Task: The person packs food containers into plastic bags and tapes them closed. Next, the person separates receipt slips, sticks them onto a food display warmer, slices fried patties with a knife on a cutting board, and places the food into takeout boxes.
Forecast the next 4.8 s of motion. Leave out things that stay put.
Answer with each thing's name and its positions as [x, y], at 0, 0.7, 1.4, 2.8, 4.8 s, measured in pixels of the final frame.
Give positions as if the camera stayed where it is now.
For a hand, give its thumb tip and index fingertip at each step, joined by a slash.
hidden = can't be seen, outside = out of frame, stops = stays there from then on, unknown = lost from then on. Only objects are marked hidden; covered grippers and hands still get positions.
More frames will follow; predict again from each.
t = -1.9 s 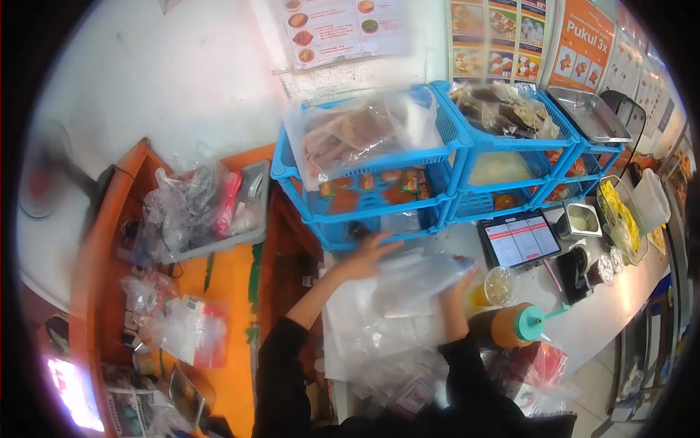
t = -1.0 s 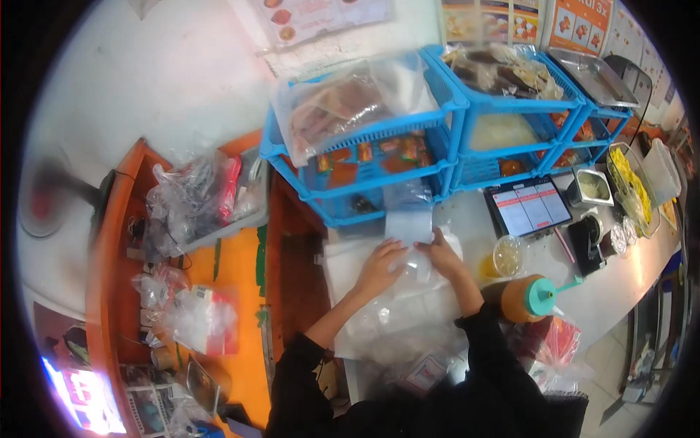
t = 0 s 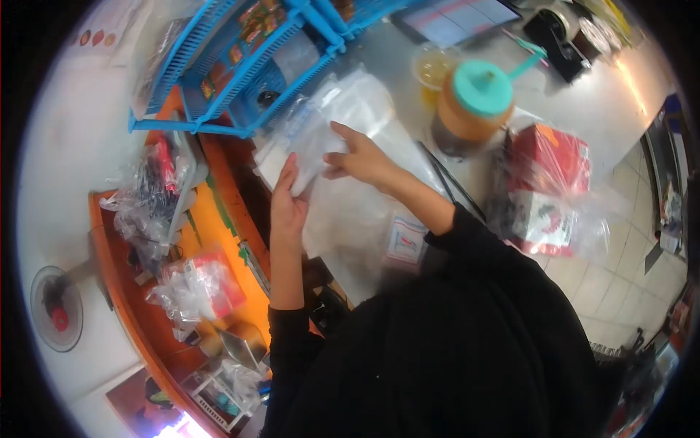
stack of clear plastic bags: [315, 145] [343, 131] [328, 139] stops
clear plastic carrier bag: hidden hidden [351, 187] [552, 344] [392, 300]
left hand: [293, 166]/[295, 150] [301, 134]/[305, 124] [349, 219]/[337, 205] [505, 344]/[539, 321] [365, 357]/[359, 353]
right hand: [325, 155]/[332, 126] [349, 178]/[341, 177] [303, 166]/[299, 166] [609, 375]/[630, 357] [406, 306]/[394, 292]

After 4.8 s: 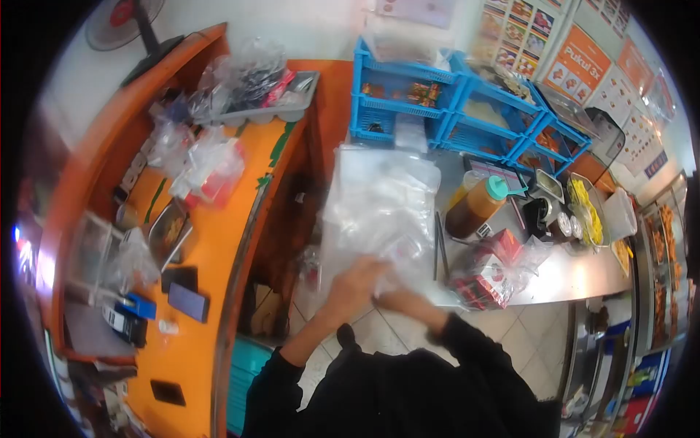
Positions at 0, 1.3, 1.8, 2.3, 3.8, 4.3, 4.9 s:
clear plastic carrier bag: [394, 257] [519, 292] [603, 264] [608, 256] [590, 267] [581, 265] [601, 255]
lidded cup of iced tea: [575, 228] [575, 228] [575, 228] [614, 250] hidden [594, 266] hidden
lidded cup of dark iced tea: [560, 227] [560, 227] [560, 227] [560, 227] [573, 272] [569, 263] hidden
left hand: [357, 274]/[370, 257] [497, 323]/[510, 302] [598, 248]/[592, 244] [609, 245]/[599, 241] [595, 261]/[590, 259] [579, 241]/[574, 233] [600, 258]/[597, 251]
right hand: [375, 290]/[370, 278] [524, 316]/[521, 294] [577, 242]/[586, 228] [612, 254]/[618, 250] [582, 285]/[578, 263] [593, 291]/[588, 280] [608, 245]/[609, 235]

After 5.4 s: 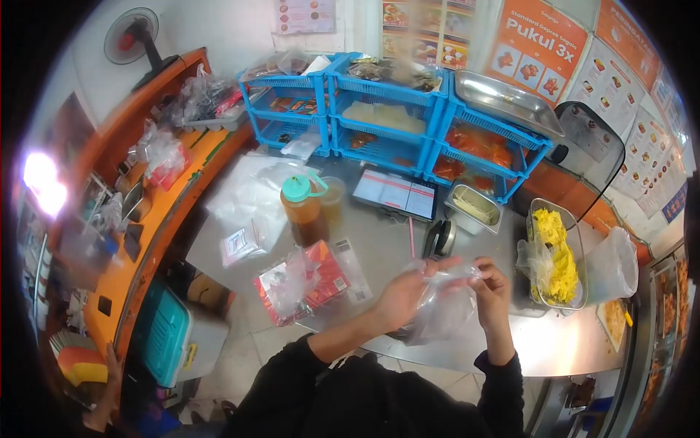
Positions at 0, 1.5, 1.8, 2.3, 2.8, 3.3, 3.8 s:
clear plastic carrier bag: [440, 304] [424, 322] [419, 324] [408, 318] [407, 323] [417, 329] [405, 327]
left hand: [426, 260]/[442, 264] [397, 321]/[402, 321] [381, 332]/[386, 327] [379, 294]/[375, 283] [374, 299]/[379, 276] [394, 302]/[398, 289] [392, 303]/[395, 273]
right hand: [467, 280]/[472, 278] [443, 288]/[440, 290] [454, 279]/[449, 279] [430, 277]/[434, 275] [439, 280]/[442, 287] [468, 282]/[446, 269] [424, 297]/[427, 263]

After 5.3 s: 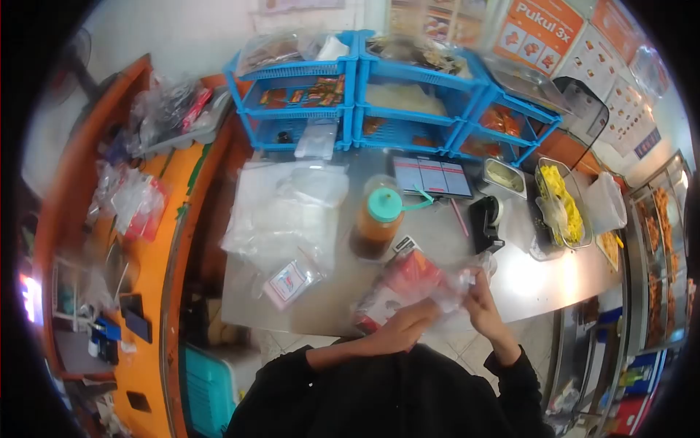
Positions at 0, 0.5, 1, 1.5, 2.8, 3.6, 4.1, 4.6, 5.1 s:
clear plastic carrier bag: [459, 285] [473, 277] [494, 259] [456, 295] [471, 281] [494, 277] [496, 271] [475, 282] [475, 287]
bagged red takeout boxes: [399, 290] [414, 305] [421, 282] [388, 317] [410, 304] [414, 307] stops
left hand: [431, 323]/[443, 312] [436, 279]/[441, 258] [460, 304]/[473, 298] [394, 296]/[396, 292] [430, 272]/[439, 269] [423, 259]/[427, 259] [440, 249]/[440, 243] [454, 257]/[446, 237] [456, 267]/[457, 255]
right hand: [456, 298]/[460, 277] [453, 311]/[454, 282] [491, 297]/[481, 284] [484, 171]/[486, 171] [501, 245]/[500, 239] [458, 258]/[458, 248] [454, 255]/[455, 242] [468, 265]/[476, 234] [471, 269]/[474, 249]

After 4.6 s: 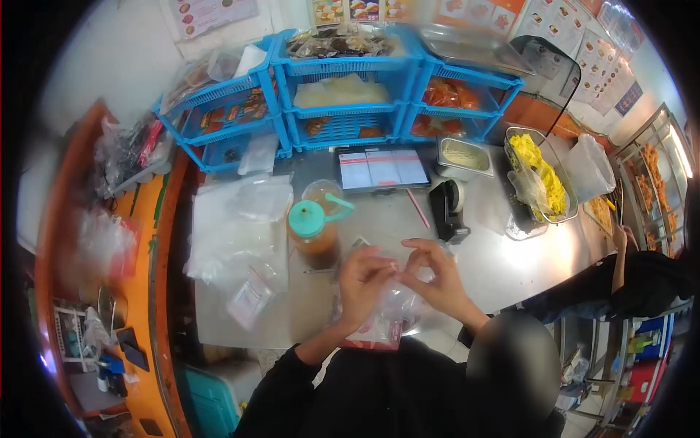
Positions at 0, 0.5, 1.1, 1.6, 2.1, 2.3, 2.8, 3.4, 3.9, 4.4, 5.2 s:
clear plastic carrier bag: [413, 293] [414, 299] [420, 297] [412, 292] [384, 277] [387, 271] [383, 265] [382, 264] [364, 279] [335, 298] [338, 299]
bagged red takeout boxes: [374, 318] [370, 315] [367, 306] [352, 334] [371, 344] [373, 339] [378, 331] [388, 327] [358, 346] [333, 361] [339, 361]
left hand: [388, 266]/[376, 245] [392, 277]/[391, 263] [398, 279]/[398, 275] [378, 335]/[369, 306] [382, 354]/[383, 325] [377, 352]/[379, 327] [378, 351]/[377, 332] [369, 338]/[355, 309] [299, 361]/[309, 351] [251, 357]/[254, 360] [255, 354]/[261, 359]
right hand: [400, 276]/[404, 240] [404, 280]/[404, 258] [421, 300]/[428, 298] [450, 258]/[448, 251] [389, 215]/[369, 213] [366, 174]/[366, 171] [367, 169]/[364, 168] [421, 260]/[419, 247] [408, 271]/[401, 264] [386, 292]/[387, 276] [379, 296]/[380, 277]

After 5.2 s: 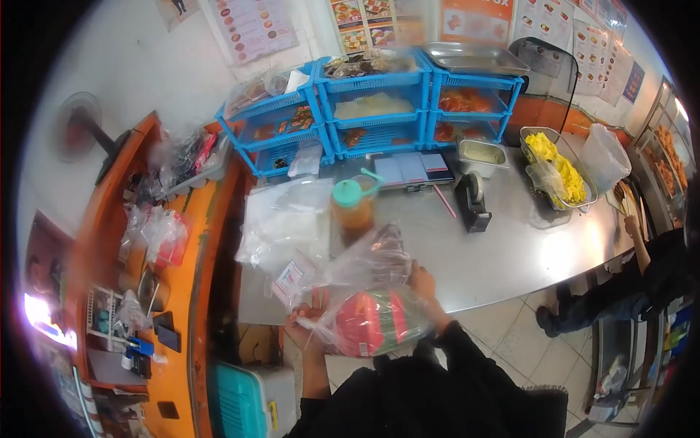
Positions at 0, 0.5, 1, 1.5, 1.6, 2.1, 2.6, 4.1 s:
clear plastic carrier bag: [372, 261] [412, 241] [433, 237] [436, 230] [435, 227] [435, 225] [433, 232] [423, 237]
bagged red takeout boxes: [370, 321] [451, 293] [467, 284] [463, 283] [460, 283] [460, 282] [455, 288] [435, 297]
white paper receipt: hidden [511, 236] [489, 299] [477, 300] [475, 300] [470, 301] [462, 305] [471, 269]
left hand: [292, 309]/[297, 314] [417, 288]/[426, 257] [468, 285]/[456, 273] [473, 303]/[479, 288] [469, 304]/[475, 287] [461, 305]/[471, 292] [451, 308]/[456, 299] [416, 272]/[419, 272]
right hand: [412, 278]/[412, 260] [525, 264]/[522, 243] [488, 327]/[491, 312] [496, 205]/[494, 206] [486, 202]/[484, 209] [485, 223]/[482, 236] [499, 275]/[495, 271] [455, 261]/[451, 256]

